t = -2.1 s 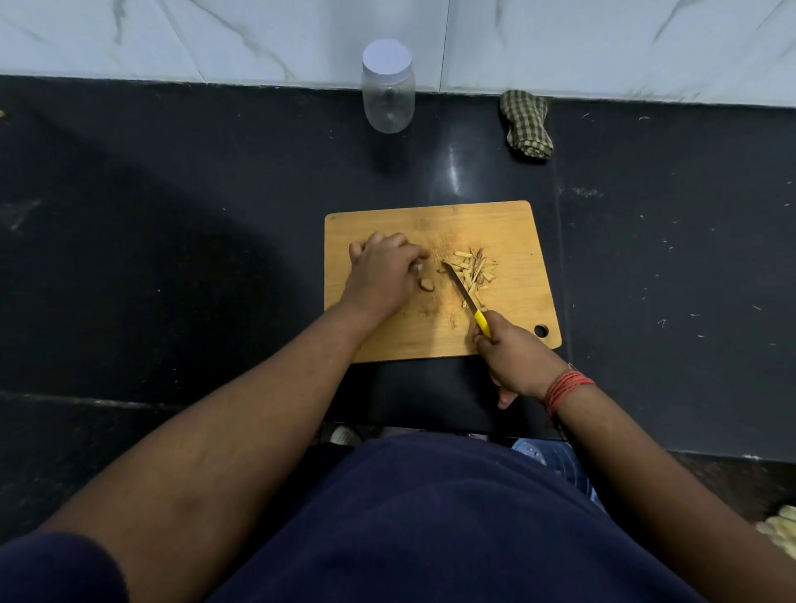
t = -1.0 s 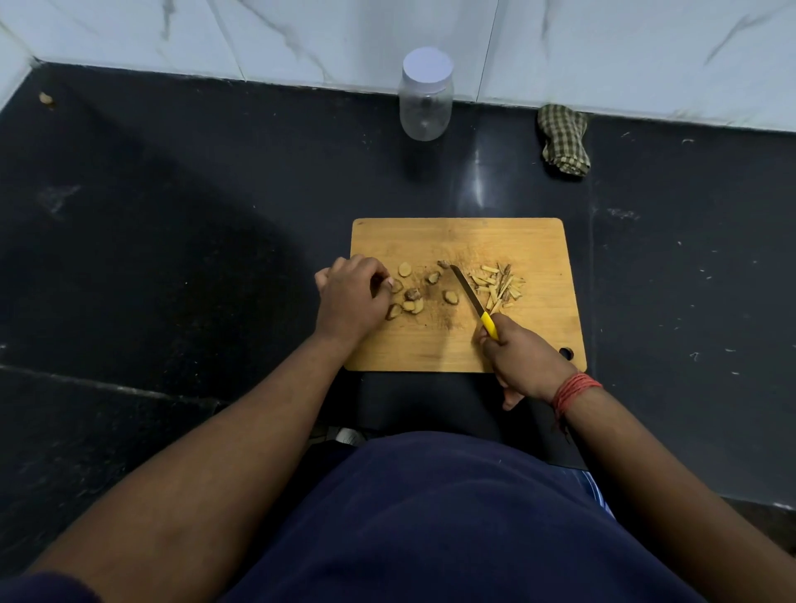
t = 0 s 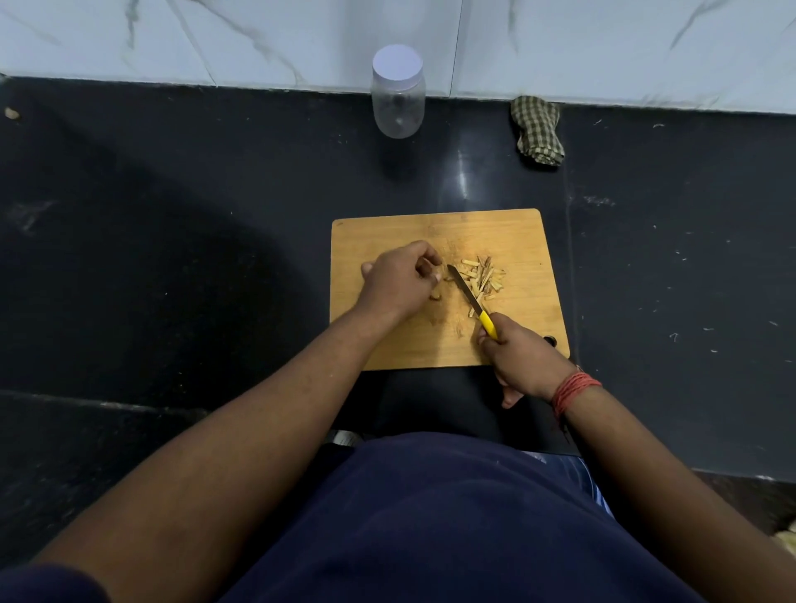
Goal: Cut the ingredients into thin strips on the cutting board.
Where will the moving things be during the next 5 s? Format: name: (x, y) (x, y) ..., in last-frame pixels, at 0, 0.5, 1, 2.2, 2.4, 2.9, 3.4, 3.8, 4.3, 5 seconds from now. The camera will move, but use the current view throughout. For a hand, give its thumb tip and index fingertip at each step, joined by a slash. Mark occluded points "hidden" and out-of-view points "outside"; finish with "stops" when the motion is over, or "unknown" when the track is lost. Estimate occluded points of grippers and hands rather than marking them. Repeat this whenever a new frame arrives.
yellow-handled knife: (474, 303) (473, 317) (465, 326) (452, 324) (460, 341) (451, 318) (446, 323) (467, 320) (445, 315) (449, 333)
round pale ginger slice: (434, 274) (434, 288) (434, 289) (432, 293) (433, 292) hidden hidden hidden hidden hidden
left hand: (439, 269)/(439, 262) (433, 278)/(432, 276) (429, 294)/(433, 269) (429, 294)/(429, 294) stops
right hand: (480, 333)/(478, 340) (478, 345)/(478, 344) (471, 356)/(465, 344) (473, 378)/(456, 357) (480, 386)/(477, 364) (466, 353)/(456, 341) (463, 370)/(449, 345) (477, 362)/(468, 345) (457, 350)/(447, 335) (465, 381)/(460, 360)

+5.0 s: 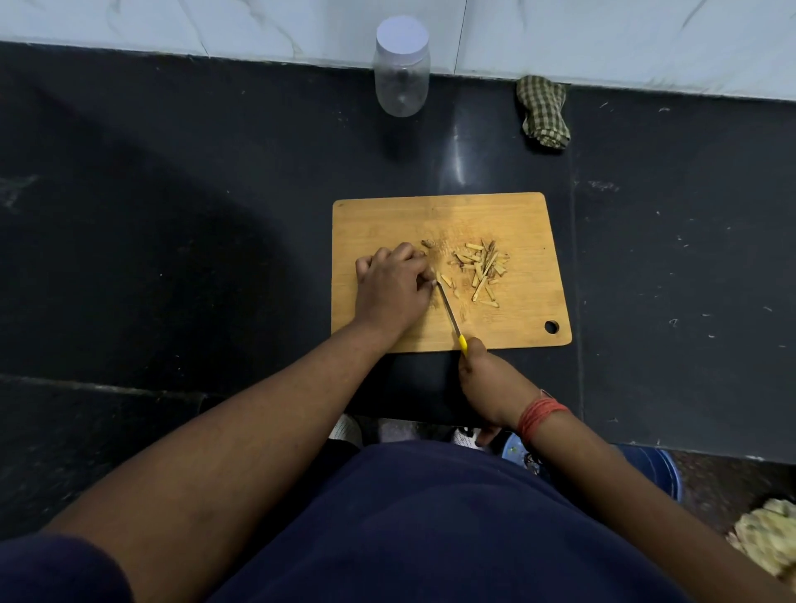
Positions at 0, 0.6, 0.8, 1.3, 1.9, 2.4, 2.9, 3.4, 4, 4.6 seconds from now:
yellow-handled knife: (453, 317) (446, 312) (467, 311) (473, 310) (456, 299) (470, 289) (468, 284) (453, 271) (464, 274) (475, 273)
small ginger slice: hidden hidden hidden (395, 288) (393, 285) (439, 281) stops
pale oval ginger slice: hidden hidden hidden (403, 286) (403, 286) (403, 286) (403, 286) (403, 286) (403, 285) (435, 276)
left hand: (433, 280)/(431, 278) (411, 279)/(408, 271) (403, 280)/(397, 272) (395, 285)/(385, 267) (393, 290)/(384, 279) (441, 276)/(432, 271) (367, 256)/(371, 248) (371, 279)/(369, 266) (401, 292)/(395, 274) (440, 277)/(435, 271)
right hand: (469, 365)/(463, 344) (458, 350)/(454, 337) (474, 348)/(467, 333) (482, 350)/(478, 335) (466, 334)/(461, 321) (479, 326)/(473, 314) (474, 319)/(473, 315) (458, 305)/(457, 302) (468, 305)/(470, 308) (478, 305)/(478, 304)

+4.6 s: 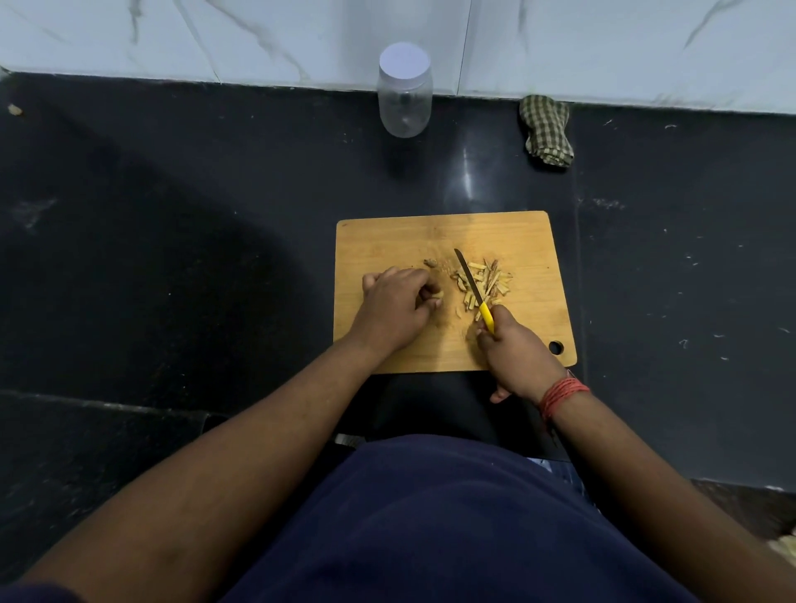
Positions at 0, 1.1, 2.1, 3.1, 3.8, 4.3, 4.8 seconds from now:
yellow-handled knife: (476, 293) (462, 315) (451, 337) (451, 329) (449, 330) (473, 341) (455, 334)
left hand: (442, 297)/(437, 290) (436, 297)/(435, 294) (431, 301)/(433, 298) (436, 300)/(433, 297) (430, 301)/(432, 300) (432, 303)/(431, 299) (404, 313)/(403, 309)
right hand: (480, 326)/(479, 325) (460, 344)/(458, 338) (459, 379)/(456, 369) (459, 366)/(452, 353) (458, 373)/(450, 365) (473, 374)/(473, 361) (462, 361)/(470, 364)

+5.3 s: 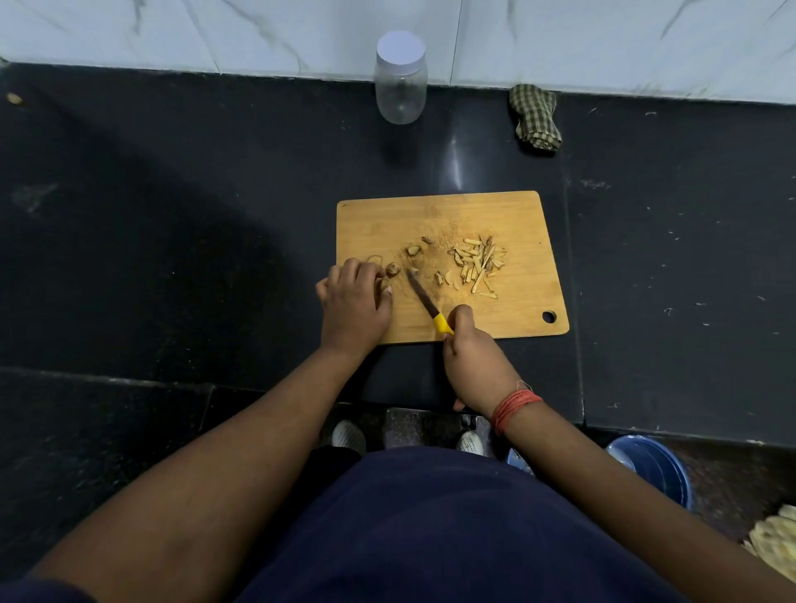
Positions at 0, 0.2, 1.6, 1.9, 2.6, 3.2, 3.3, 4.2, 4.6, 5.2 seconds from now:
yellow-handled knife: (430, 307) (453, 301) (462, 299) (453, 296) (452, 292) (461, 283) (464, 282) (466, 276) (463, 281) (458, 287)
oblong ginger slice: (384, 285) (384, 285) (425, 281) stops
large ginger slice: (374, 262) (374, 262) (379, 263) (375, 262) (391, 264) (415, 256) (415, 255) (429, 278) stops
left hand: (387, 287)/(377, 276) (384, 289)/(373, 279) (377, 265)/(381, 247) (373, 272)/(374, 249) (392, 273)/(386, 257) (416, 251)/(415, 241) (416, 251)/(414, 244) (435, 281)/(431, 265) (432, 279)/(425, 265) (429, 283)/(421, 256)
right hand: (446, 333)/(447, 329) (464, 330)/(462, 325) (475, 327)/(477, 324) (466, 323)/(470, 321) (466, 318)/(470, 314) (475, 308)/(478, 304) (477, 307)/(482, 303) (479, 301)/(483, 299) (474, 305)/(480, 303) (471, 313)/(473, 307)

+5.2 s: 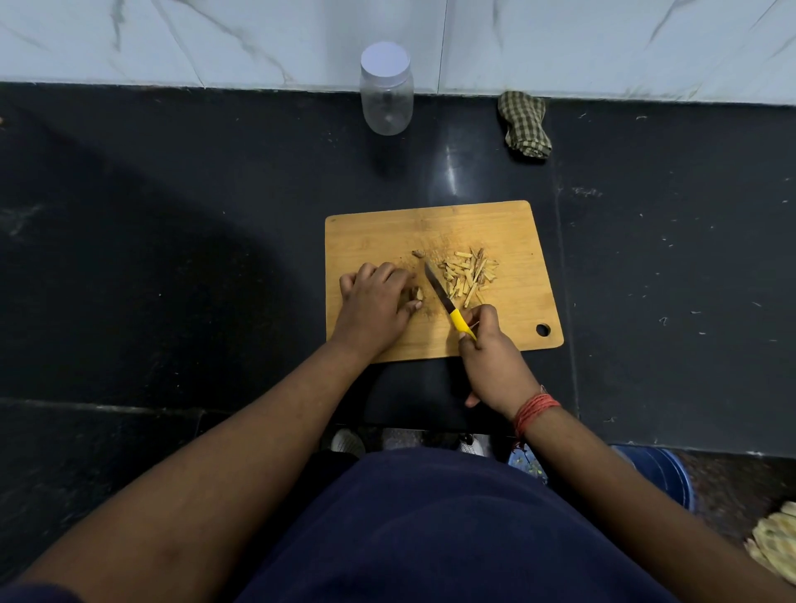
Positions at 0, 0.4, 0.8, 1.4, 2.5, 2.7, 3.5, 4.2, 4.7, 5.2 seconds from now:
yellow-handled knife: (449, 305) (451, 301) (453, 302) (450, 292) (433, 314) (429, 310) (464, 324) (430, 315) (437, 329) (444, 314)
left hand: (420, 298)/(412, 271) (418, 299)/(423, 276) (418, 297)/(420, 281) (415, 299)/(416, 287) (412, 298)/(413, 295) stops
right hand: (462, 331)/(465, 324) (461, 323)/(467, 324) (461, 324)/(468, 325) (462, 315)/(461, 320) (447, 353)/(444, 342) (439, 363)/(436, 337) (473, 364)/(467, 353) (446, 365)/(435, 347) (453, 373)/(449, 360) (458, 357)/(449, 340)

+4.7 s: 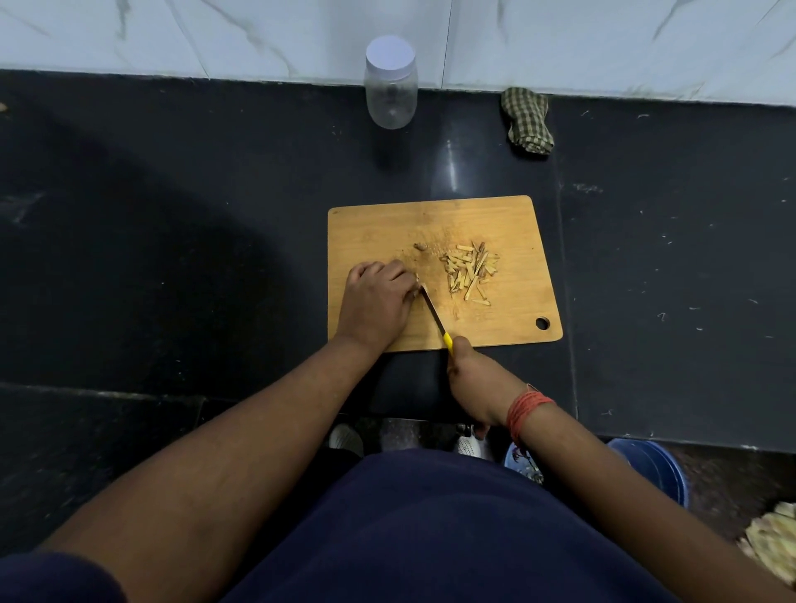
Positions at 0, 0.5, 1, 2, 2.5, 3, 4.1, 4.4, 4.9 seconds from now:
yellow-handled knife: (438, 321) (445, 306) (432, 308) (443, 324) (437, 315) (445, 311) (449, 303) (456, 297) (438, 288)
small brown ginger scrap: (419, 246) (419, 246) (419, 246) (419, 246) (419, 246) (419, 246) (421, 246) (415, 262) (411, 267)
left hand: (413, 288)/(411, 286) (412, 290)/(411, 286) (413, 291)/(412, 288) (410, 290)/(411, 283) (397, 292)/(394, 287) (410, 305)/(412, 286) (419, 247)/(424, 237) (420, 255)/(410, 254) (413, 262)/(413, 255)
right hand: (453, 364)/(449, 352) (458, 348)/(450, 332) (447, 351)/(441, 345) (466, 369)/(456, 352) (455, 355)/(447, 341) (463, 352)/(456, 338) (460, 345)/(455, 338) (468, 336)/(459, 320) (447, 325)/(443, 321)

